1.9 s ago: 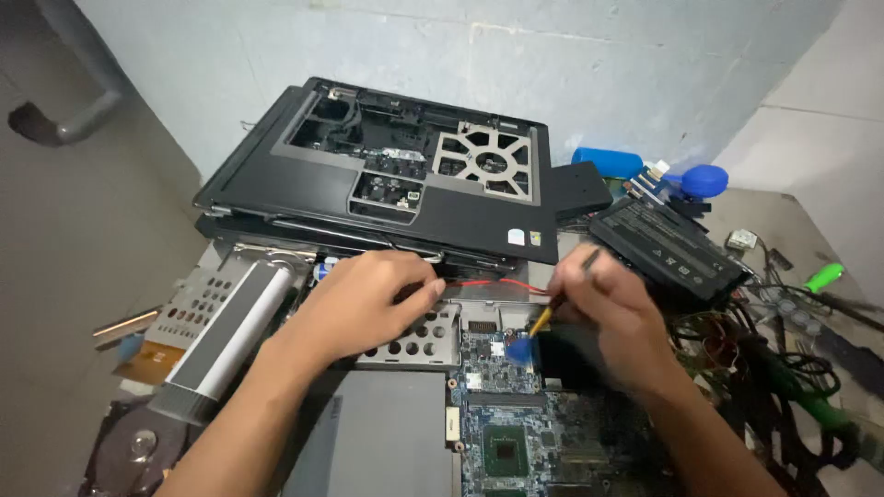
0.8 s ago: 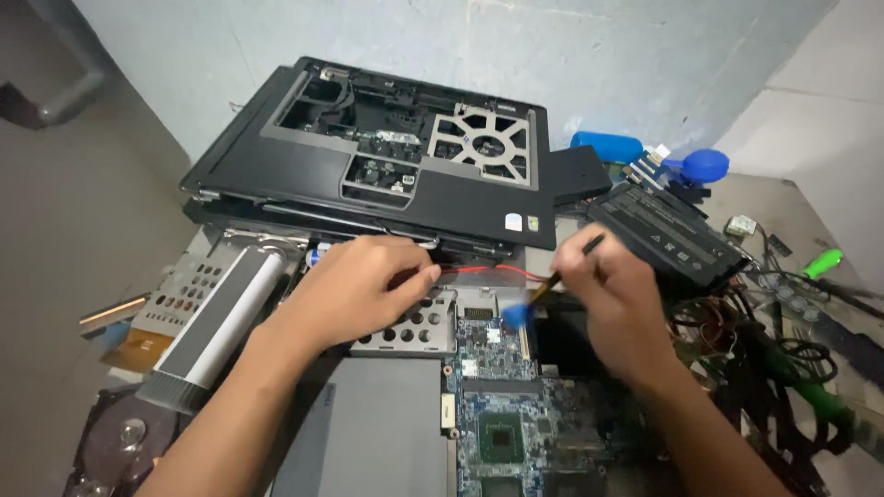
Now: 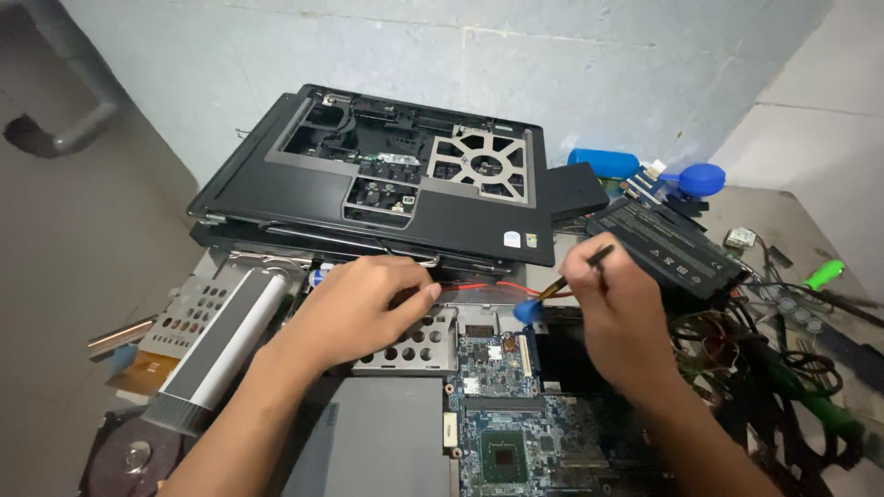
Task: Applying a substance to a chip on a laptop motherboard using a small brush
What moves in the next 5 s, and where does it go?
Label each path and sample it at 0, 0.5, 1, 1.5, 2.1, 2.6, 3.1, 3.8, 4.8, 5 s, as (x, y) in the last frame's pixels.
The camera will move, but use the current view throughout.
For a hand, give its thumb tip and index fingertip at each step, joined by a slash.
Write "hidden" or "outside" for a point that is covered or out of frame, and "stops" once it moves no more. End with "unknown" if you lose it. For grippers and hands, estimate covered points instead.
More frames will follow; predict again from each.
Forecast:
small brush with blue bristles and black handle: (559, 286) (538, 288) (524, 315) (528, 331) (520, 327) (520, 318) (504, 338) (509, 315) (503, 339) (505, 329)
right hand: (575, 258)/(566, 270) (552, 269)/(546, 284) (543, 290)/(531, 305) (531, 298)/(524, 321) (529, 303)/(521, 324) (533, 290)/(527, 318) (511, 311)/(511, 345) (518, 296)/(515, 307) (507, 321)/(507, 335) (516, 310)/(513, 317)

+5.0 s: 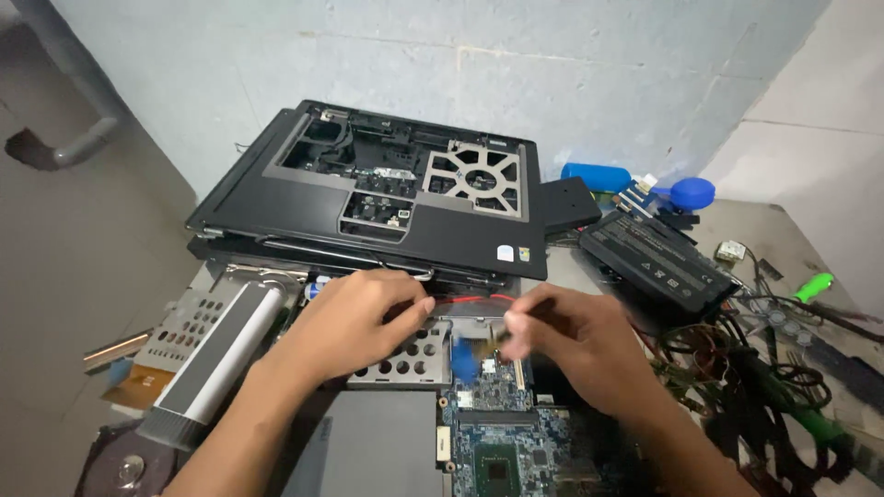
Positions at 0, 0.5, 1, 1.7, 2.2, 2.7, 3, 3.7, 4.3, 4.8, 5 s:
small brush with blue bristles and black handle: (497, 342) (500, 337) (499, 346) (529, 327) (491, 350) (480, 375) (524, 359) (485, 377) (525, 363) (540, 365) (498, 370)
right hand: (508, 323)/(506, 330) (509, 320)/(505, 331) (513, 331)/(506, 337) (539, 307)/(534, 320) (509, 330)/(505, 337) (490, 350)/(482, 367) (523, 329)/(526, 355) (497, 349)/(487, 371) (519, 332)/(529, 355) (533, 334)/(534, 356) (507, 345)/(496, 364)

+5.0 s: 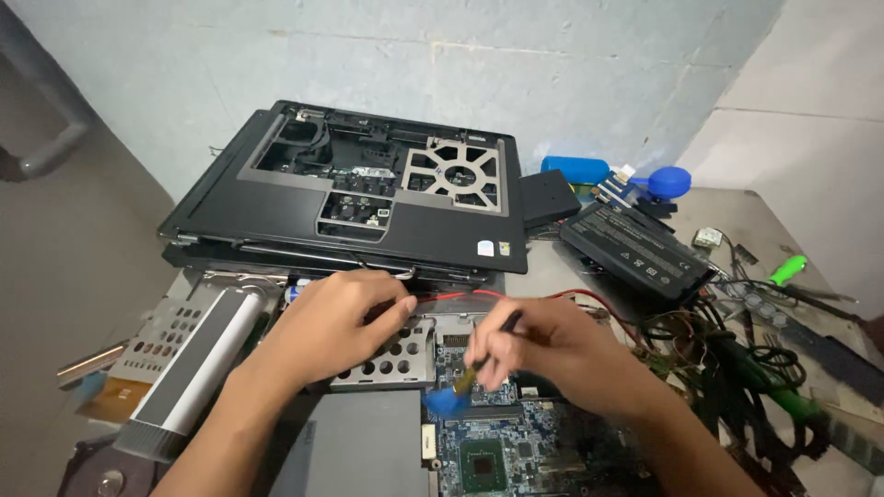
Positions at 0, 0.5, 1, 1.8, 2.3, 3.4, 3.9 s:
small brush with blue bristles and black handle: (478, 364) (487, 370) (509, 365) (483, 361) (511, 323) (491, 345) (495, 324)
right hand: (486, 339)/(477, 359) (485, 345)/(482, 368) (499, 340)/(510, 362) (480, 338)/(481, 361) (502, 298)/(507, 317) (486, 317)/(485, 326) (497, 303)/(490, 309)

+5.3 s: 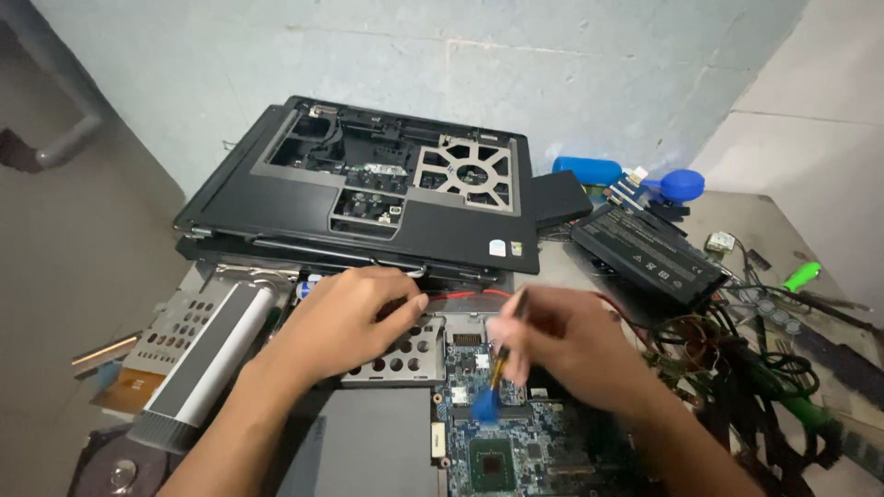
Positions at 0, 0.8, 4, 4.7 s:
small brush with blue bristles and black handle: (501, 359) (508, 351) hidden (526, 353)
left hand: (419, 301)/(405, 321) (418, 302)/(408, 327) (416, 305)/(383, 326) (415, 303)/(397, 326)

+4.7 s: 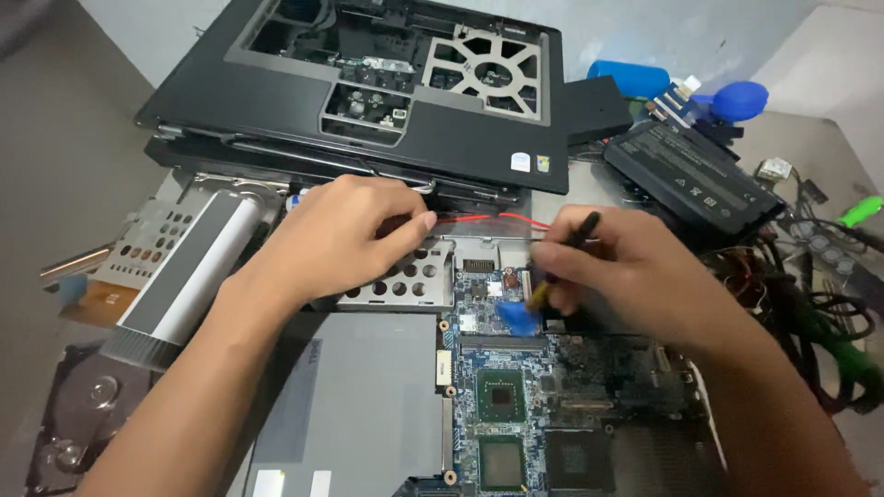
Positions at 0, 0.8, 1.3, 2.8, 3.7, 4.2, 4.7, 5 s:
small brush with blue bristles and black handle: (550, 279) (553, 286) (537, 280) (548, 321) (542, 335) (519, 327) (540, 368) (516, 370)
right hand: (529, 256)/(539, 282) (534, 250)/(539, 291) (525, 253)/(530, 288) (520, 298)/(536, 332) (517, 303)/(544, 339) (514, 305)/(522, 340) (513, 347)/(553, 379) (512, 353)/(536, 384)

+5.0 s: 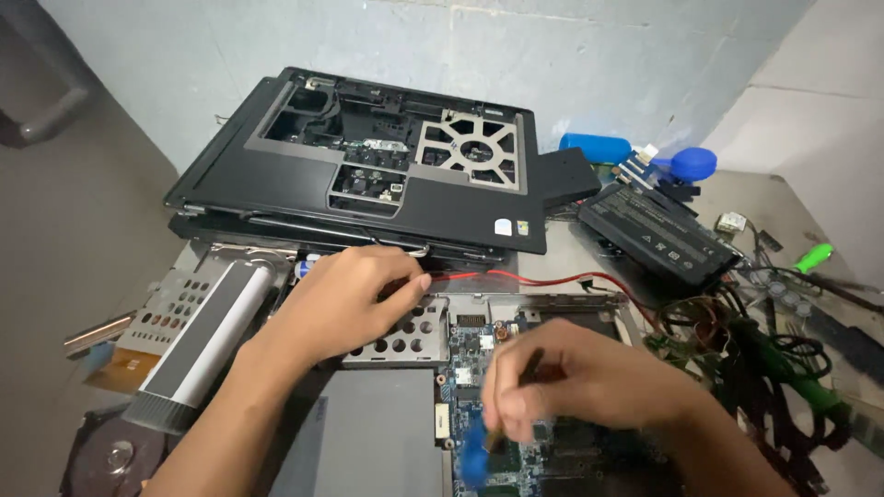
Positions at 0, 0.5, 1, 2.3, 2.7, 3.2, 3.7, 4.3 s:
small brush with blue bristles and black handle: (503, 417) (495, 443) (487, 430) (490, 434) (490, 429) (478, 443) (487, 375) (485, 431)
right hand: (498, 402)/(521, 430) (488, 436)/(485, 440) (479, 425)/(483, 426) (479, 420)/(483, 426) (475, 419)/(482, 427) (470, 434)/(474, 440) (477, 373)/(482, 384) (472, 411)/(475, 417)

